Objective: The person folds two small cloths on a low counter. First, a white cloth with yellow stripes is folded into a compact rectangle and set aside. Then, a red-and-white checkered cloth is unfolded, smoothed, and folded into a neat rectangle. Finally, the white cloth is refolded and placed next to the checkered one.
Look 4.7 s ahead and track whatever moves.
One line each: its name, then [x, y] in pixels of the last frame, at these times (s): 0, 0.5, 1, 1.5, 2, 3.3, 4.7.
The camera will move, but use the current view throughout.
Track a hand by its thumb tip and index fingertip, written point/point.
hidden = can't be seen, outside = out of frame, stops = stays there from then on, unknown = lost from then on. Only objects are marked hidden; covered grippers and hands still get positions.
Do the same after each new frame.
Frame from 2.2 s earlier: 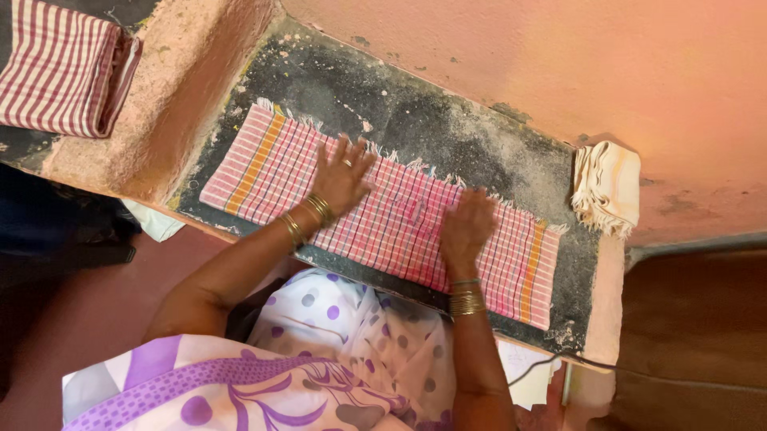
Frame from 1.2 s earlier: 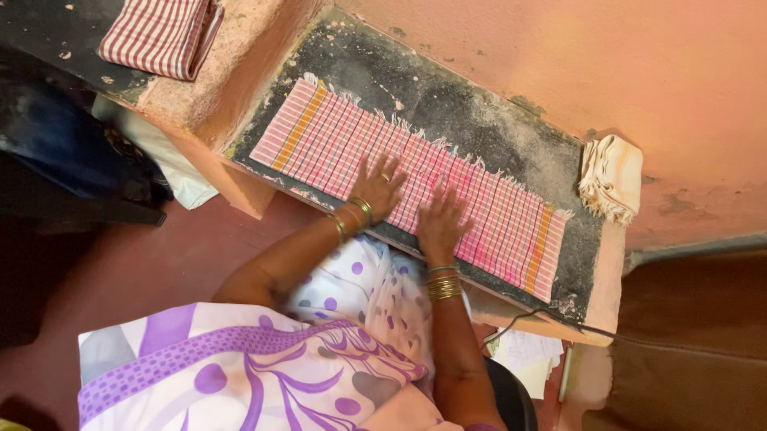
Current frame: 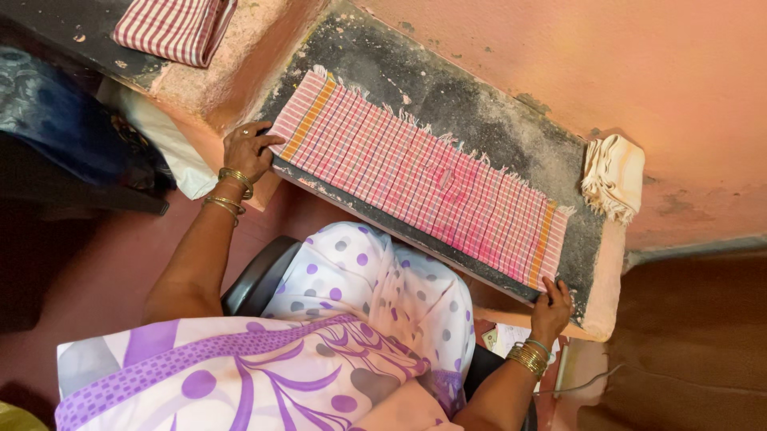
pink-red checkered cloth: [417, 182] [408, 190] [415, 199] [409, 207] [401, 202] [417, 192] [406, 193]
left hand: [266, 152]/[281, 143] [255, 143]/[256, 136] [277, 100]/[269, 101] [315, 125]/[307, 97] [376, 187]/[378, 160] [285, 126]/[285, 122] [316, 143]/[318, 122]
right hand: [544, 292]/[547, 274] [564, 303]/[564, 301] [573, 261]/[575, 265] [558, 249]/[574, 247] [457, 223]/[480, 206] [556, 280]/[559, 276] [521, 241]/[541, 233]

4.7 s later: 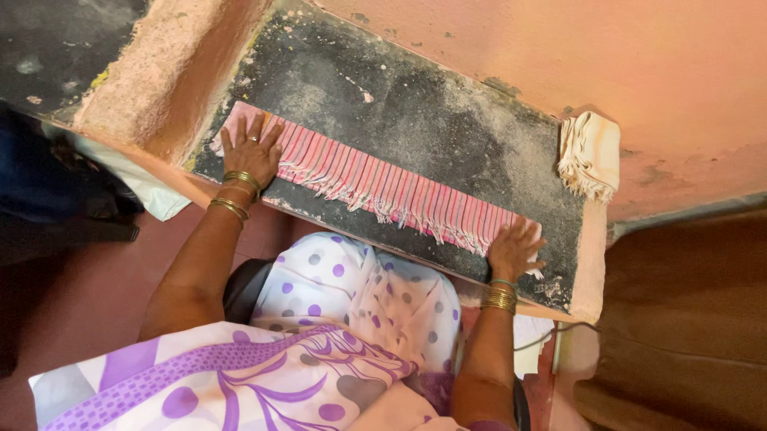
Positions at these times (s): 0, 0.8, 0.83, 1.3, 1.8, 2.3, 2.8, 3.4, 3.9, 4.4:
pink-red checkered cloth: [381, 189] [447, 213] [447, 213] [442, 208] [378, 178] [376, 182] [373, 184] [372, 182] [369, 185] [364, 200]
left hand: [280, 147]/[280, 124] [294, 152]/[278, 137] [297, 154]/[281, 141] [301, 154]/[293, 153] [295, 156]/[290, 145] [297, 157]/[294, 156] [300, 161]/[286, 147] [303, 165]/[287, 147] [296, 162]/[286, 145] [289, 157]/[283, 139]
right hand: [503, 227]/[524, 217] [596, 257]/[591, 252] [590, 257]/[586, 250] [548, 221]/[556, 211] [326, 156]/[323, 137] [311, 181]/[305, 158] [321, 178]/[332, 155] [461, 207]/[468, 193] [437, 186]/[441, 189] [431, 227]/[442, 231]

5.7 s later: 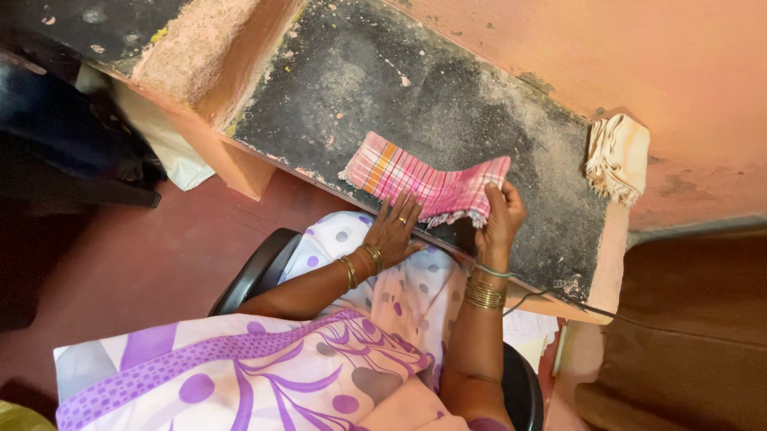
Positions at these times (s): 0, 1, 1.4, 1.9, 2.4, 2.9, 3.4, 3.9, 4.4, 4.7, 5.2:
pink-red checkered cloth: [427, 187] [386, 170] [386, 168] [403, 169] [403, 180] [398, 204] [405, 188] [407, 185] [398, 180] [414, 178] [470, 169]
left hand: [425, 248]/[418, 203] [400, 232]/[403, 223] [374, 160]/[358, 132] [398, 157]/[389, 137] [398, 220]/[409, 204] [366, 254]/[399, 218] [387, 195]/[392, 185] [400, 180]/[380, 172] [388, 172]/[376, 136] [398, 191]/[381, 187] [388, 186]/[392, 178]
right hand: [490, 186]/[493, 179] [382, 178]/[391, 154] [390, 169]/[401, 145] [469, 192]/[464, 177] [442, 231]/[457, 191] [416, 228]/[429, 204] [413, 210]/[424, 192] [427, 186]/[447, 170] [394, 208]/[395, 179] [416, 190]/[419, 178] [447, 194]/[465, 170]

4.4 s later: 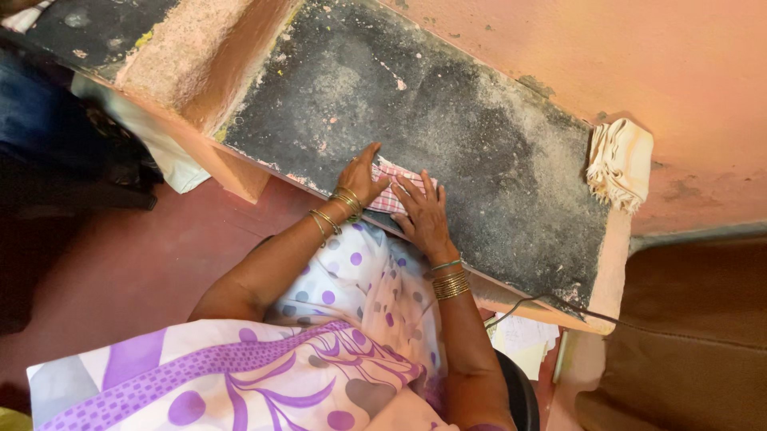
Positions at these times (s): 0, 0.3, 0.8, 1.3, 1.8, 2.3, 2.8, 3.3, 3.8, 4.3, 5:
pink-red checkered cloth: [398, 188] [414, 186] [472, 177] [558, 150] [579, 129] [576, 136] stops
white cloth with yellow stripes: [620, 163] [620, 163] [620, 163] [620, 163] [620, 163] [628, 172] [627, 195] [575, 219] [414, 173] [427, 191] [399, 182]
left hand: [388, 179]/[376, 143] [398, 198]/[382, 194] [388, 194]/[392, 185] [395, 200]/[399, 189] [396, 210]/[398, 194] [397, 210]/[398, 196] [395, 211]/[396, 196] [394, 208]/[396, 194] [398, 184]/[389, 150] [381, 166]/[372, 145] [388, 156]/[408, 171]
right hand: [394, 216]/[395, 187] [416, 198]/[419, 186] [448, 202]/[466, 177] [532, 169]/[550, 142] [551, 147]/[570, 121] [598, 179]/[617, 161] [602, 204]/[619, 194] [550, 228]/[565, 218] [419, 195]/[430, 177] [465, 210]/[481, 191] [389, 211]/[422, 182]

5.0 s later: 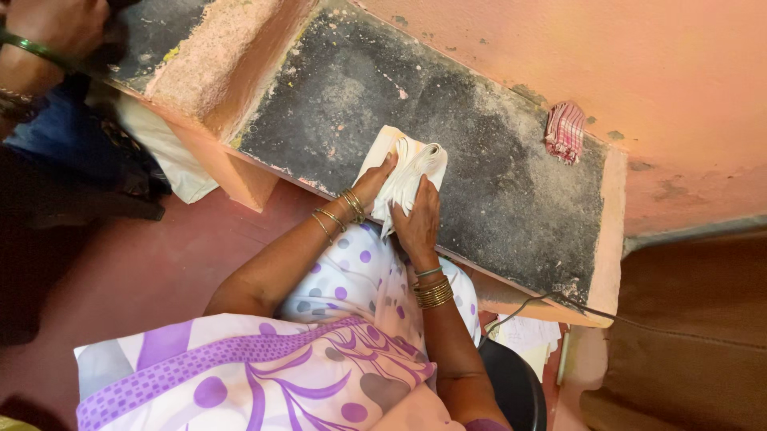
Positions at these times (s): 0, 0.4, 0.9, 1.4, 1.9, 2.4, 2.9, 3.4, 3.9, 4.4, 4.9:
white cloth with yellow stripes: [404, 177] [400, 180] [421, 188] [429, 197] [427, 192] [424, 195] [421, 193] [418, 192] [416, 184] [426, 156] [426, 162]
left hand: [392, 155]/[410, 169] [403, 173]/[412, 182] [397, 166]/[406, 170] [292, 99]/[296, 106] [408, 169]/[412, 144] [344, 147]/[349, 126] [309, 183]/[313, 160] [297, 153]/[301, 152] [313, 104]/[316, 111] [363, 135]/[362, 105] [343, 159]/[330, 132]
right hand: [395, 205]/[425, 177] [428, 191]/[434, 180] [451, 201]/[448, 199] [568, 239]/[561, 239] [467, 200]/[467, 204] [507, 218]/[525, 206] [522, 255]/[531, 243] [478, 261]/[494, 238] [528, 230]/[528, 226] [530, 194]/[541, 182] [513, 240]/[523, 234]

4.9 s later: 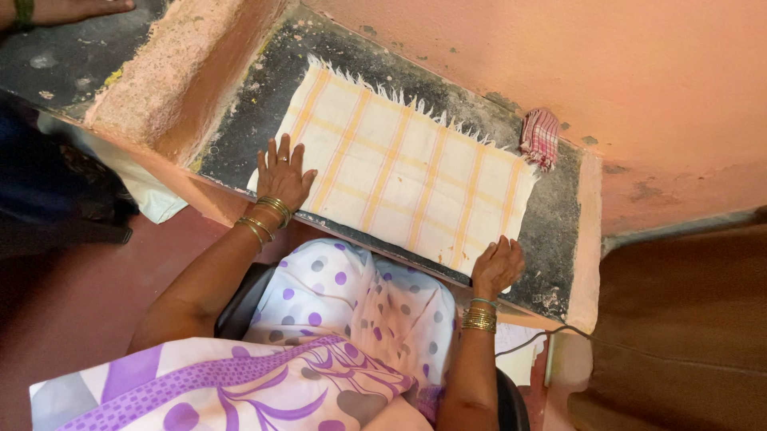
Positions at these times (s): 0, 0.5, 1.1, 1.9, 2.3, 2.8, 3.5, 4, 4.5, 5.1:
white cloth with yellow stripes: [399, 171] [394, 170] [389, 168] [398, 170] [403, 173] [396, 184] [404, 185] [444, 102] [439, 65] [390, 165]
left hand: [314, 171]/[299, 145] [388, 215]/[387, 183] [384, 210]/[382, 180] [376, 200]/[393, 174] [364, 174]/[380, 158] [329, 237]/[333, 228] [297, 236]/[301, 228] unknown
right hand: [492, 245]/[501, 238] [467, 198]/[477, 185] [484, 152]/[485, 148] [457, 251]/[453, 243] [487, 265]/[484, 253] [467, 288]/[486, 268] [533, 293]/[537, 287] [648, 99]/[664, 78] [707, 193]/[708, 188] [495, 301]/[488, 290]

